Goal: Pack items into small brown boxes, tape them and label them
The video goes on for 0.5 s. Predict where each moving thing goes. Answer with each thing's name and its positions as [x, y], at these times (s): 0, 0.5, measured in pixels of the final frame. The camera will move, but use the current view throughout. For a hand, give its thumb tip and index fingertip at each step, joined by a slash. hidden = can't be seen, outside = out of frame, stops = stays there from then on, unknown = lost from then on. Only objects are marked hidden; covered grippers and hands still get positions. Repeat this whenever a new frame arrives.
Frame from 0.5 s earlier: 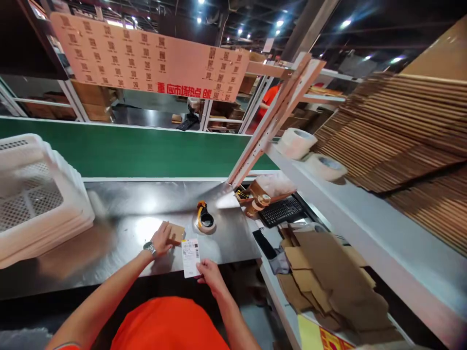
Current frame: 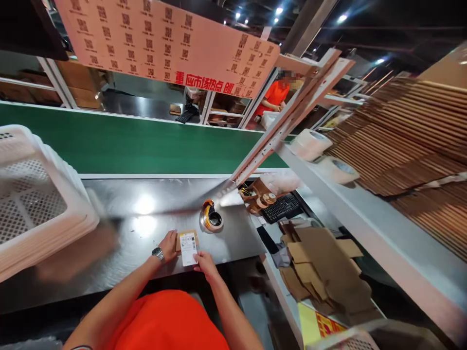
left hand: [175, 255]/[179, 233] [177, 243]/[182, 234]

